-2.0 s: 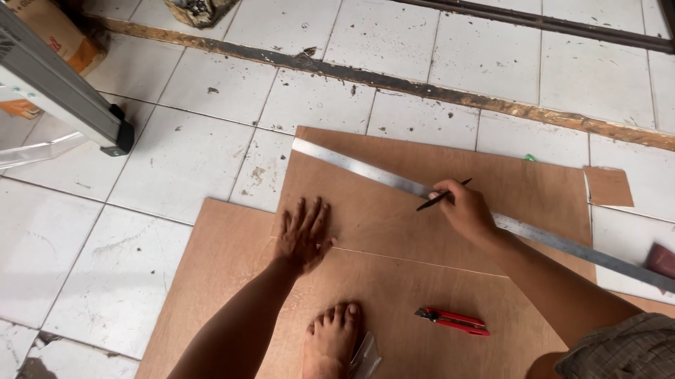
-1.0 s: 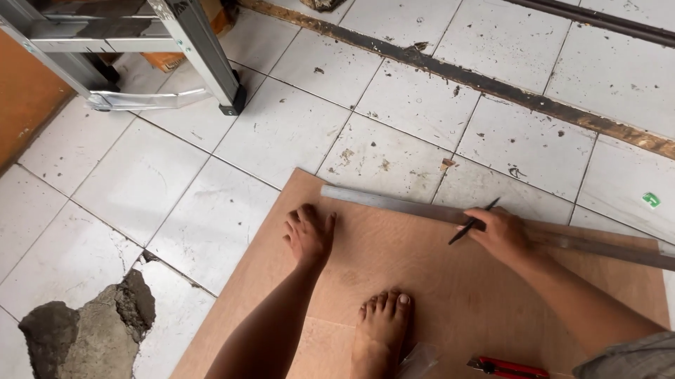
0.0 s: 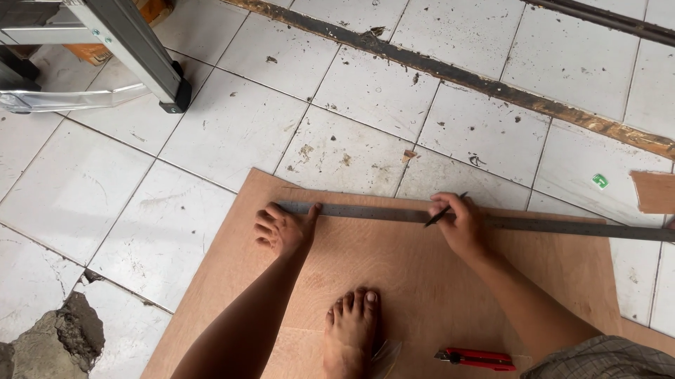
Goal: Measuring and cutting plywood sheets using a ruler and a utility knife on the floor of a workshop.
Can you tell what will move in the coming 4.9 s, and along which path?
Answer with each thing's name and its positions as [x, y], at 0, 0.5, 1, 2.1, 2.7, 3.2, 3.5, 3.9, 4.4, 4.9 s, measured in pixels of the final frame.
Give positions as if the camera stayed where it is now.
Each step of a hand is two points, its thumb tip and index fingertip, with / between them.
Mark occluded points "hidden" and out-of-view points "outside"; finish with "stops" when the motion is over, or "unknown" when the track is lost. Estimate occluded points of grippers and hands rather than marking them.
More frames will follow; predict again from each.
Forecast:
long steel ruler: [489, 222] [482, 221] [480, 221] [482, 222] [485, 221] [497, 230] [489, 212] [407, 199] [367, 231] [362, 244]
black pen: [445, 210] [408, 194] [394, 198] [396, 202] [514, 218] [536, 243] [520, 226] [420, 218] [377, 245] [459, 272]
long plywood panel: [435, 276] [435, 276] [435, 276] [435, 276] [435, 276] [444, 285] [421, 214] [441, 165] [438, 173] [440, 190]
left hand: [318, 204]/[280, 208] [324, 206]/[281, 210] [323, 206]/[281, 211] [324, 207]/[281, 210] [305, 220]/[272, 215] [273, 219]/[284, 222] [260, 207]/[264, 209] [285, 213]/[264, 199] [335, 238]/[316, 209] [397, 289]/[400, 256]
right hand: [430, 211]/[432, 200] [389, 195]/[383, 188] [374, 208]/[369, 205] [375, 210]/[371, 207] [494, 234]/[496, 215] [502, 227]/[512, 235] [489, 203]/[496, 215] [409, 200]/[408, 202] [376, 231]/[374, 221] [462, 280]/[468, 253]

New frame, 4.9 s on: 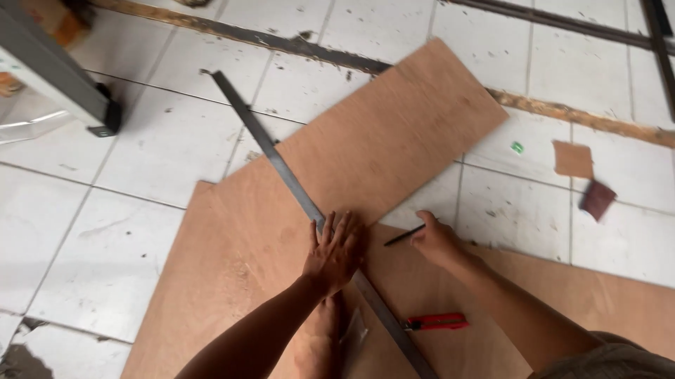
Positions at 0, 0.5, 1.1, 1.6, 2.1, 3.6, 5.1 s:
long steel ruler: [321, 223] [333, 224] [343, 232] [337, 218] [331, 218] [323, 214] [315, 201]
black pen: [409, 233] [426, 230] stops
red utility knife: [436, 321] [437, 316] [377, 267] [372, 255] [371, 257] [366, 260] [335, 174]
left hand: [359, 260]/[358, 229] [394, 266]/[396, 230] [310, 243]/[288, 211] [301, 250]/[280, 237] [312, 214]/[279, 165] [313, 209]/[284, 158] [320, 211]/[281, 165]
right hand: [416, 242]/[419, 218] [444, 323]/[433, 302] [366, 283]/[369, 254] [375, 272]/[371, 242] [366, 273]/[369, 251] [360, 275]/[365, 253] [327, 180]/[332, 195]

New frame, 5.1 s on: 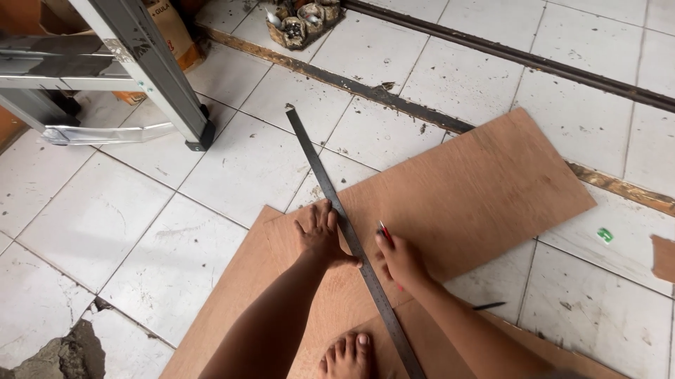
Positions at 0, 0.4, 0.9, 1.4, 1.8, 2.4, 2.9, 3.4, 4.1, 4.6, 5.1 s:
long steel ruler: [359, 255] [355, 248] [354, 244] [350, 250] [356, 254] [357, 262] [360, 265] [360, 265] [342, 269] stops
red utility knife: [386, 235] [344, 198] [339, 199] [346, 219] [360, 246] [378, 291] [391, 316] [397, 330] [353, 202] [339, 196] [343, 215]
left hand: [362, 266]/[333, 212] [361, 263]/[332, 210] [357, 263]/[331, 210] [357, 265]/[331, 214] [359, 268]/[331, 217] [356, 267]/[329, 218] [357, 268]/[331, 218] [357, 270]/[332, 215] [308, 249]/[291, 214] [310, 248]/[282, 214] [307, 247]/[278, 217]
right hand: [376, 237]/[377, 252] [342, 197]/[348, 214] [335, 199]/[347, 209] [342, 220]/[353, 230] [355, 250]/[365, 264] [375, 293]/[387, 306] [385, 322]/[400, 332] [395, 339]/[407, 349] [345, 204]/[352, 219] [333, 198]/[347, 206] [338, 218]/[350, 228]

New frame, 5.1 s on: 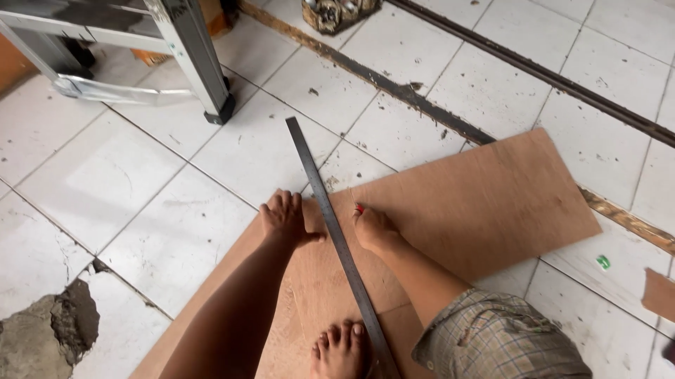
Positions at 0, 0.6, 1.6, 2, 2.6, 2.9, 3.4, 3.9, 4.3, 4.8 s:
long steel ruler: [349, 265] [349, 265] [349, 265] [378, 265] [403, 263] [396, 259] [401, 265] [503, 283] [531, 306] [530, 321]
red utility knife: [360, 211] [381, 279] [398, 321] [382, 256] [410, 248] [401, 255] [418, 262] [514, 270] [530, 289] [546, 314]
long plywood panel: [438, 221] [438, 221] [438, 221] [443, 233] [499, 228] [499, 228] [499, 228] [493, 227] [495, 251] [461, 258]
small rectangular plywood piece: hidden hidden hidden hidden [362, 262] [277, 270] [257, 281] stops
left hand: [321, 238]/[295, 204] [322, 243]/[294, 204] [310, 239]/[275, 212] [311, 261]/[277, 271] [341, 239]/[335, 242] [242, 245]/[235, 253] [332, 283]/[305, 255] [415, 318]/[434, 268] [386, 308]/[426, 277] [333, 278]/[328, 262]
right hand: [355, 213]/[364, 224] [378, 281]/[387, 293] [389, 327]/[401, 336] [375, 285]/[392, 259] [396, 280]/[413, 258] [392, 282]/[408, 273] [404, 279]/[406, 282] [496, 278]/[512, 277] [518, 298]/[531, 300] [532, 324]/[543, 328]

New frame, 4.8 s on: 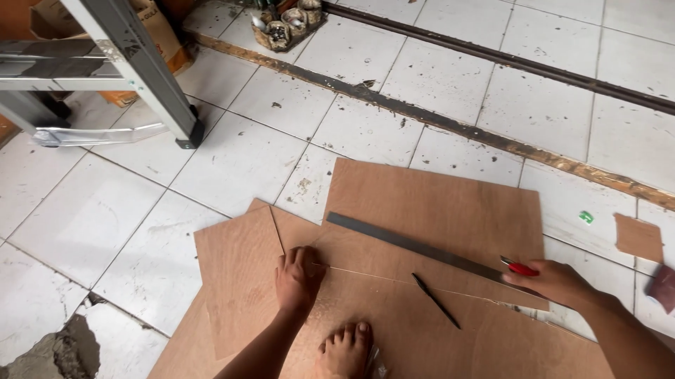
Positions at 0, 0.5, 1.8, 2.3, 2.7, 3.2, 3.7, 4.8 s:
long steel ruler: [512, 280] [504, 288] [517, 302] stops
black pen: [436, 300] [436, 300] [426, 307] [446, 280] [451, 260] [427, 251] [422, 251] [419, 248]
red utility knife: [521, 268] [513, 274] [420, 357] stops
left hand: [320, 270]/[313, 256] [323, 265]/[313, 252] [348, 248]/[310, 249] stops
right hand: [506, 278]/[520, 281] [499, 284]/[519, 291] [436, 326]/[453, 328] [431, 284]/[433, 284] [432, 259]/[427, 251] [406, 258]/[404, 251] [402, 261]/[398, 254] [402, 263]/[397, 259]

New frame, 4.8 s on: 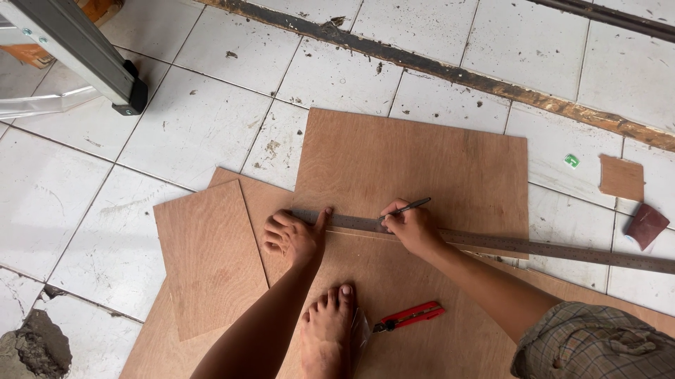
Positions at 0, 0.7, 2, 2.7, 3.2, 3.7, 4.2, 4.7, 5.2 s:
long steel ruler: [504, 244] [508, 246] [529, 228] [485, 200] [460, 185] [457, 181] stops
black pen: [407, 207] [458, 231] [476, 202] [438, 204] [415, 197] [407, 197] [392, 176] [367, 174] [364, 176]
long plywood panel: [413, 179] [413, 179] [479, 179] [391, 230] [381, 238] stops
left hand: [329, 211]/[290, 215] [294, 195]/[291, 205] [367, 179]/[350, 182] [264, 241]/[261, 233] [282, 204]/[254, 217] [285, 199]/[253, 217] stops
right hand: [388, 220]/[383, 216] [449, 242]/[450, 235] [457, 207]/[463, 193] [421, 209]/[416, 192] [401, 200]/[395, 186] [395, 197]/[389, 185] [373, 171]/[363, 172] [346, 183]/[344, 184] [345, 184]/[342, 188]

